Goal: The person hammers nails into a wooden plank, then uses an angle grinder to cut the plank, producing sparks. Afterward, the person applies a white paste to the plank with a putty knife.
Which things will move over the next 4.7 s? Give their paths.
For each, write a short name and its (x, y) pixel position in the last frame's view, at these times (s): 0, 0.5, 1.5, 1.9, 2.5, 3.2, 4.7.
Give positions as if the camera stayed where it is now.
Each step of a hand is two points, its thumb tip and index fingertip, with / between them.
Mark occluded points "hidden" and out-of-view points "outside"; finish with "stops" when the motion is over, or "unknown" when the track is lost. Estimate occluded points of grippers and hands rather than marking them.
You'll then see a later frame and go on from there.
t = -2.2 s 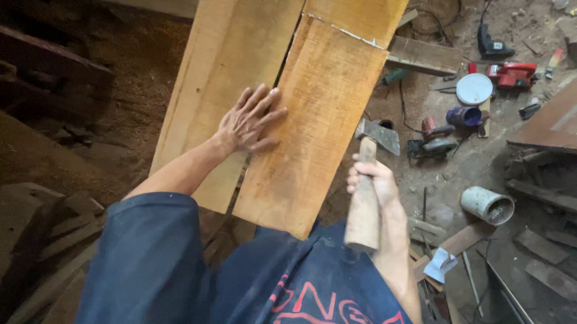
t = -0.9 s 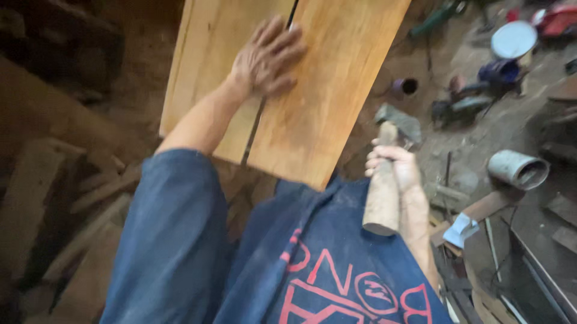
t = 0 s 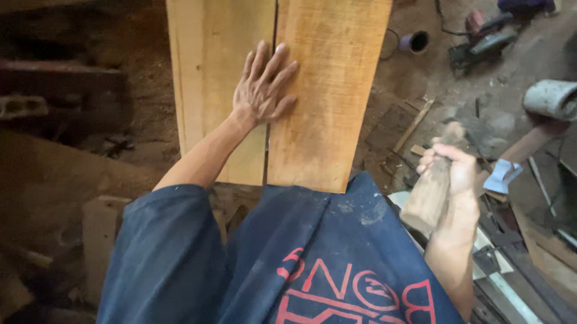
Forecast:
hatchet with wooden handle: (438, 176) (419, 165) (388, 129) (400, 138) (392, 132) (368, 139) (381, 90)
left hand: (295, 99)/(296, 62) (291, 95)/(292, 58) (263, 87)/(247, 55) (194, 88)/(161, 97) (190, 91)/(158, 102) (197, 98)/(162, 106) (309, 31)/outside
right hand: (430, 144)/(424, 141) (421, 131)/(414, 127) (372, 115)/(367, 109) (357, 124)/(354, 118) (341, 125)/(341, 121) (346, 135)/(343, 129) (381, 67)/(379, 59)

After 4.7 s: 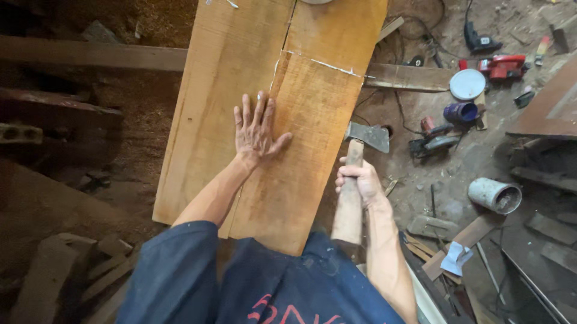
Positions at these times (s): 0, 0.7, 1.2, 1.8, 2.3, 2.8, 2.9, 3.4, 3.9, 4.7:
hatchet with wooden handle: (353, 173) (368, 106) (360, 119) (355, 166) (365, 194) (313, 166) (289, 161) (248, 105) stops
white plastic bucket: (317, 2) (317, 2) (317, 2) (317, 2) (317, 2) (317, 2) (317, 2) (317, 2) (317, 2) outside
left hand: (291, 136)/(270, 99) (290, 118)/(261, 88) (288, 116)/(256, 88) (291, 121)/(257, 98) (269, 156)/(244, 136) (242, 214)/(237, 210) (231, 218)/(226, 213) (271, 156)/(265, 151) outside/(348, 3) outside
right hand: (347, 168)/(345, 160) (359, 95)/(361, 95) (350, 103)/(347, 95) (338, 158)/(335, 151) (352, 200)/(347, 193) (295, 213)/(291, 199) (271, 214)/(269, 200) (280, 113)/(280, 104) outside outside

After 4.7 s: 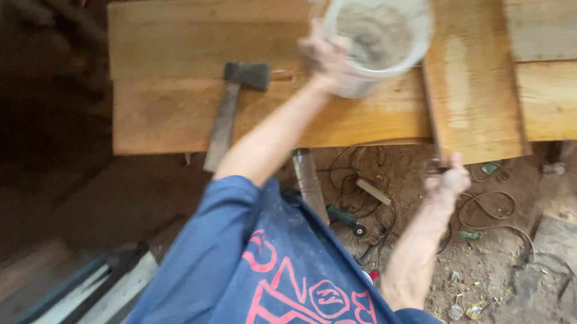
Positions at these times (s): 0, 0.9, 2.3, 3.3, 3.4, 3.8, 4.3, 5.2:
white plastic bucket: (374, 43) (315, 133) stops
short wooden board with white edge: (473, 76) (411, 89) (413, 190) stops
small purple and red tin can: (309, 241) (309, 241) (309, 241) (309, 241) (309, 241) (314, 255) (356, 273) (483, 161)
left hand: (339, 38)/(326, 21) (365, 176)/(370, 146) (392, 313)/(396, 310) (353, 287)/(350, 278) (354, 288)/(350, 279) (343, 287)/(338, 277) outside (391, 268)/(385, 260)
right hand: (460, 154)/(455, 152) (358, 194)/(341, 199) outside (347, 280)/(356, 280) (341, 278)/(351, 276) (357, 284)/(356, 286) outside (462, 255)/(477, 251)

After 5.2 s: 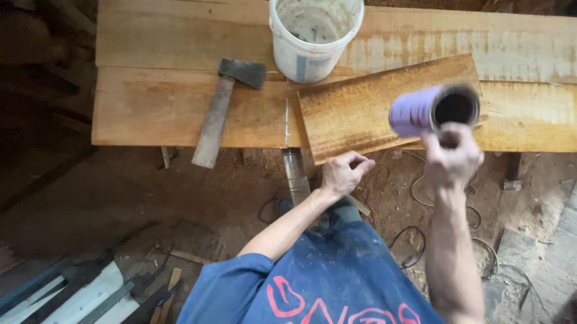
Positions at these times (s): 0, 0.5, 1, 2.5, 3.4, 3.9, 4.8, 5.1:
small purple and red tin can: (435, 112) (388, 44) (378, 55) (421, 69) (498, 93) (522, 100) (560, 104) (555, 116)
thin metal nails: hidden hidden hidden hidden (536, 103) hidden hidden outside
left hand: (373, 163)/(367, 161) (389, 116)/(383, 119) (393, 56)/(368, 42) (441, 65)/(438, 65) (516, 73)/(524, 88) (542, 100)/(509, 100) (557, 91)/(551, 111) (536, 94)/(540, 112)
right hand: (431, 134)/(442, 130) (398, 57)/(403, 43) (406, 47)/(406, 39) (424, 92)/(442, 84) (546, 112)/(539, 115) (519, 125)/(520, 132) (565, 119)/(559, 122) outside

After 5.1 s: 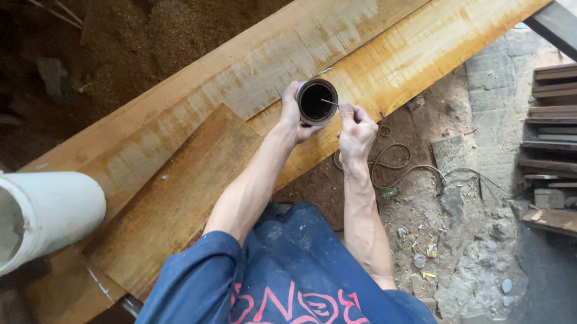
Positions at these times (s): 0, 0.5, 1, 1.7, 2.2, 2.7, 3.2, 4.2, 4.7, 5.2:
hatchet with wooden handle: (23, 301) (23, 301) (23, 301) (40, 261) (69, 292) (216, 214) (267, 153) (275, 176) (286, 177) (267, 153)
short wooden board with white edge: (179, 198) (179, 198) (179, 198) (179, 198) (179, 198) (147, 216) (159, 201) (158, 210) (137, 240) (119, 247)
small purple and red tin can: (316, 101) (285, 92) stops
thin metal nails: (330, 103) (286, 130) hidden hidden (135, 323) hidden hidden hidden hidden hidden
left hand: (292, 83)/(314, 90) (254, 112)/(261, 113) (165, 212)/(178, 200) outside outside (198, 252)/(168, 228) (205, 235)/(189, 200) (188, 248)/(190, 216) (132, 251)/(139, 236) (124, 243)/(120, 214)
right hand: (346, 101)/(342, 104) (297, 125)/(299, 133) (183, 209)/(167, 188) outside outside (205, 276)/(205, 245) (250, 201)/(256, 167) (270, 231)/(271, 202) (258, 233)/(268, 213) (251, 211)/(253, 179)

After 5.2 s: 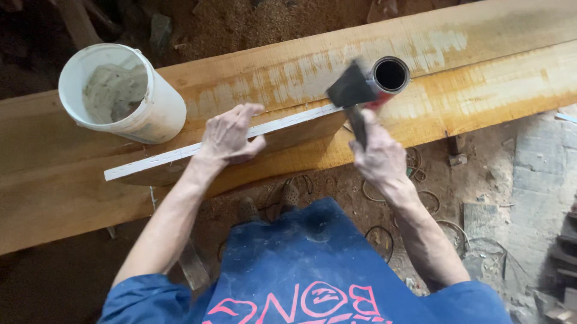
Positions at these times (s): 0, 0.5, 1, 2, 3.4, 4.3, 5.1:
hatchet with wooden handle: (360, 119) (350, 131) (357, 142) (366, 122) (357, 118) (384, 101) (370, 109)
short wooden board with white edge: (230, 147) (223, 158) (219, 147) (222, 149) (214, 149) (221, 148) (215, 144)
left hand: (253, 132)/(257, 111) (315, 99)/(316, 91) (325, 101)/(323, 95) (325, 99)/(325, 87) (322, 98)/(314, 81) (323, 107)/(318, 108) (320, 105)/(317, 107)
right hand: (352, 140)/(366, 113) (341, 149)/(356, 120) (341, 158)/(351, 138) (349, 148)/(367, 106) (346, 134)/(352, 85) (360, 118)/(384, 62) (355, 129)/(363, 84)

